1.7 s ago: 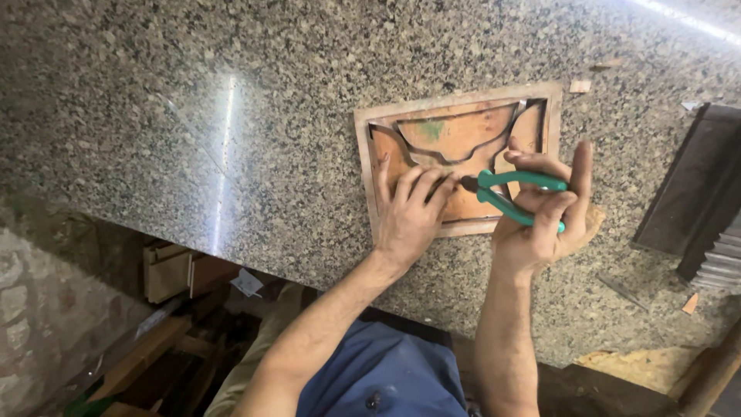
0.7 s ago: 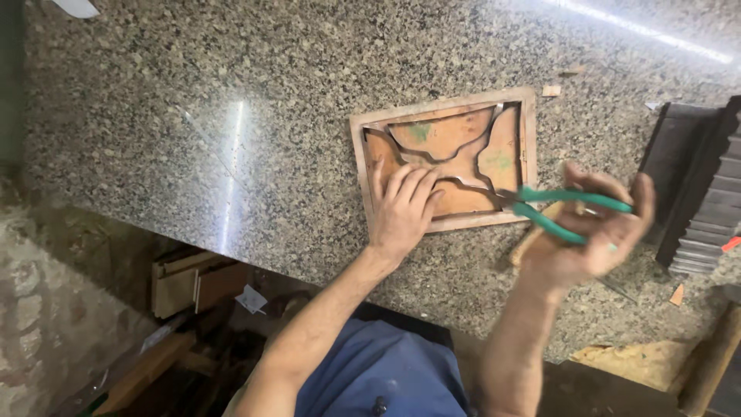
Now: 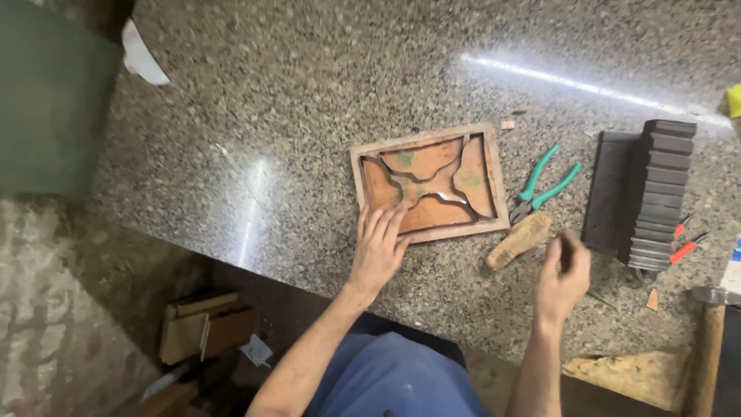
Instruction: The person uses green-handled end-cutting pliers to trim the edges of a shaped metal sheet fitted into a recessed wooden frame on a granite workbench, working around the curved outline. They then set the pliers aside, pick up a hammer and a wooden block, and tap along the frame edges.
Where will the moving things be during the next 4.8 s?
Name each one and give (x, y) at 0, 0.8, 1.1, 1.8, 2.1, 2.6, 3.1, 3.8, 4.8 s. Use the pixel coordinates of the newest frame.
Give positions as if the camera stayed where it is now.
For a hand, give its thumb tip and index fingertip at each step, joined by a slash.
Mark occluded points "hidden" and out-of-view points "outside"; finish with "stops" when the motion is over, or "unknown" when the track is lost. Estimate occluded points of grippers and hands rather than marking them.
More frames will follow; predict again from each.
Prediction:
wooden frame with curved metal strips: (430, 184) (429, 185) (429, 186) (417, 191) (357, 180) (356, 176) (366, 172) stops
thin wooden wedge: (522, 111) (522, 111) (522, 111) (522, 111) (522, 111) (522, 111) (485, 183) (440, 234) (417, 219)
left hand: (411, 239)/(402, 207) (399, 242)/(395, 219) (399, 241)/(395, 216) (363, 229)/(375, 209) (277, 175)/(264, 145) (315, 212)/(311, 190) (321, 203)/(321, 180) (326, 198)/(324, 178) (327, 198)/(326, 177)
right hand: (557, 243)/(567, 232) (511, 281)/(515, 272) (511, 279)/(515, 271) (511, 278)/(516, 272) (522, 266)/(526, 259) (521, 74)/(537, 66) (486, 173)/(487, 168) (445, 237)/(448, 225) (423, 234)/(421, 223)

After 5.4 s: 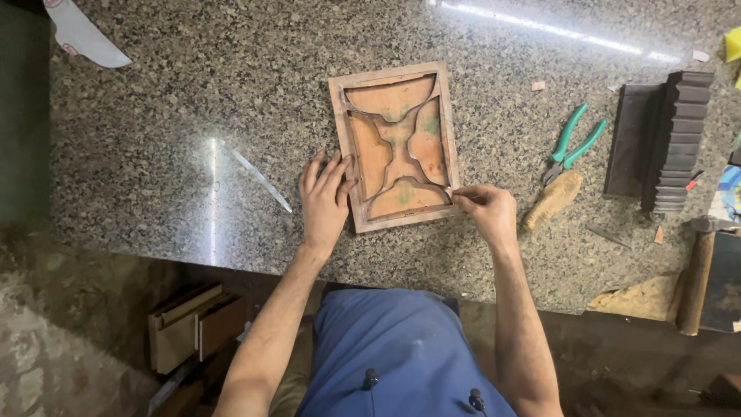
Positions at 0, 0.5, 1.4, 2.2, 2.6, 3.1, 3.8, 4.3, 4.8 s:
wooden frame with curved metal strips: (396, 147) (395, 147) (400, 142) (424, 125) (413, 128) (391, 142) stops
wooden-handled hammer: (699, 262) (699, 262) (699, 262) (589, 250) (524, 238) (438, 225) (424, 231) (427, 236) (430, 240)
left hand: (352, 181)/(347, 157) (352, 180)/(347, 157) (351, 165)/(353, 141) (418, 211)/(414, 179) (408, 223)/(396, 190) (369, 213)/(351, 197) stops
right hand: (460, 199)/(459, 190) (458, 197)/(460, 188) (662, 239)/(679, 241) (576, 288)/(590, 286) (520, 265)/(534, 239) (448, 250)/(454, 217) (432, 251)/(437, 222) (430, 253)/(436, 224) (435, 256)/(442, 227)

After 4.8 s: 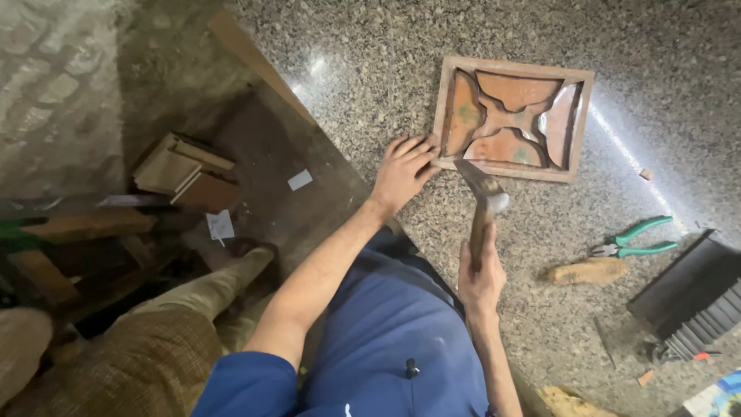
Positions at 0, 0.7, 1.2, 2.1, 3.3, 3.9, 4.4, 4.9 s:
wooden frame with curved metal strips: (512, 119) (516, 123) (526, 134) (503, 144) (532, 167) (526, 159) (528, 160) (532, 156)
wooden-handled hammer: (484, 215) (526, 264) (528, 280) (535, 306) stops
small square wood chip: (646, 174) (646, 174) (646, 174) hidden (493, 266) (498, 244) (504, 248) (487, 227)
left hand: (442, 165)/(441, 144) (444, 186)/(447, 168) (451, 197)/(468, 176) (504, 222)/(510, 204) (455, 150)/(468, 131) (448, 148)/(462, 132) (452, 130)/(458, 124) (451, 146)/(457, 140)
right hand: (463, 244)/(493, 220) (509, 292)/(538, 271) (515, 308)/(536, 294) (643, 200)/(646, 200) (492, 266)/(496, 270) (500, 245)/(507, 246) (508, 250)/(513, 250) (489, 231)/(497, 228)

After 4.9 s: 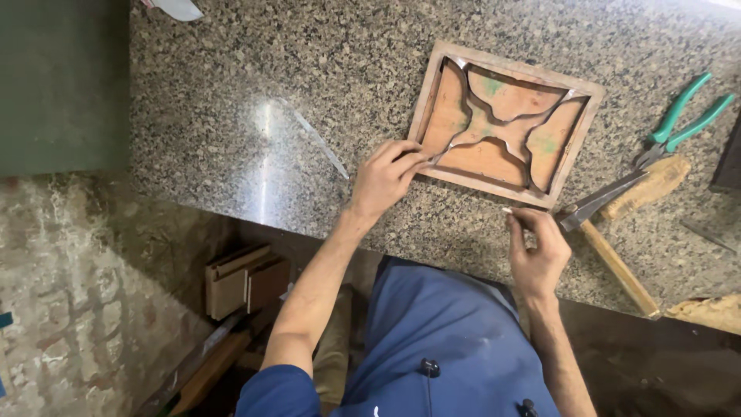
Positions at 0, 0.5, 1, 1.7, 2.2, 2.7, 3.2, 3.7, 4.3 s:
wooden frame with curved metal strips: (506, 125) (507, 130) (526, 98) (588, 90) stops
small square wood chip: (507, 211) (515, 210) (536, 218) (567, 231) (527, 220) (529, 184) (520, 157) stops
left hand: (421, 165)/(423, 155) (423, 168)/(423, 154) (448, 110)/(443, 54) (490, 188)/(492, 170) (512, 230)/(524, 216) (506, 189)/(513, 180) (500, 164)/(506, 156) stops
right hand: (513, 219)/(518, 213) (521, 218)/(526, 212) (579, 160)/(585, 156) (564, 233)/(569, 222) (527, 224)/(523, 215) (551, 233)/(544, 224) stops

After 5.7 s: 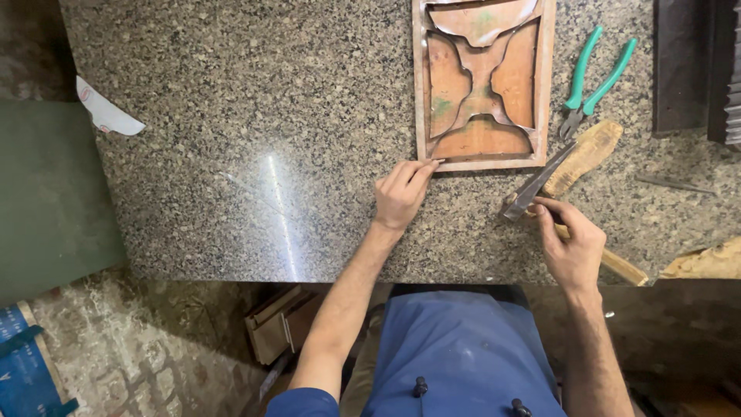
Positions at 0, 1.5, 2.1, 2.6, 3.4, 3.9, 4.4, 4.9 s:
wooden frame with curved metal strips: (483, 79) (484, 69) (481, 62) (485, 63) stops
wooden-handled hammer: (556, 228) (606, 231) (467, 224) (522, 235) (531, 218) (521, 211) (540, 245) (545, 242)
small square wood chip: (440, 161) (426, 159) (426, 155) (431, 153) (438, 149) (431, 137) (437, 144) (423, 152)
left hand: (429, 170)/(433, 162) (424, 162)/(419, 146) (425, 159)/(421, 146) (437, 157)/(432, 140) (439, 154)/(429, 144) (433, 146)/(432, 133) (433, 157)/(434, 145) (417, 164)/(416, 154)
right hand: (540, 208)/(540, 198) (543, 188)/(546, 199) (406, 179)/(426, 194) (466, 195)/(478, 213) (479, 187)/(492, 205) (466, 176)/(478, 194) (495, 217)/(499, 226) (520, 232)/(531, 233)

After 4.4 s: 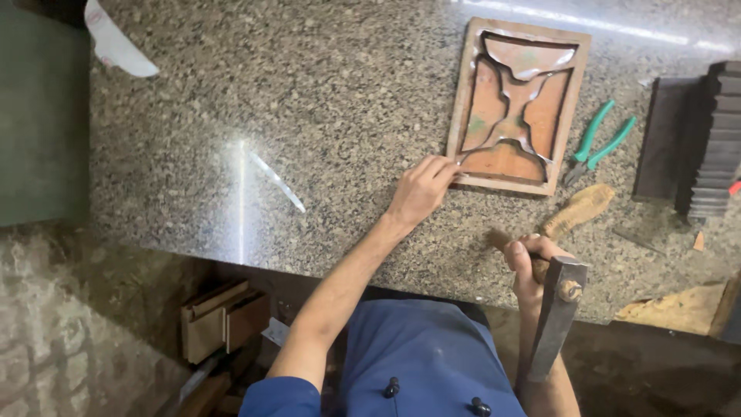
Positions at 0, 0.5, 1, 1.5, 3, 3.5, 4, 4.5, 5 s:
wooden frame with curved metal strips: (518, 107) (514, 109) (517, 109) (517, 109) (526, 94) (526, 91) (528, 87) (528, 86) (517, 98)
wooden-handled hammer: (549, 275) (533, 274) (505, 267) (502, 265) (611, 261) (577, 224) (579, 226) (566, 247) (538, 255)
small square wood chip: (459, 167) (442, 171) (454, 179) (462, 177) hidden hidden hidden hidden hidden
left hand: (451, 177)/(456, 167) (434, 181)/(435, 172) (446, 185)/(449, 176) (449, 184)/(454, 176) (453, 175)/(466, 161) (450, 174)/(467, 158) (449, 176)/(467, 155) (449, 177)/(467, 156) (451, 193)/(469, 172)
right hand: (513, 242)/(514, 251) (513, 261)/(522, 264) (495, 268)/(513, 266) (490, 268)/(509, 268) (569, 236)/(571, 256) (532, 197)/(536, 208) (536, 195)/(541, 210) (540, 243)/(543, 246) (522, 257)/(536, 244)

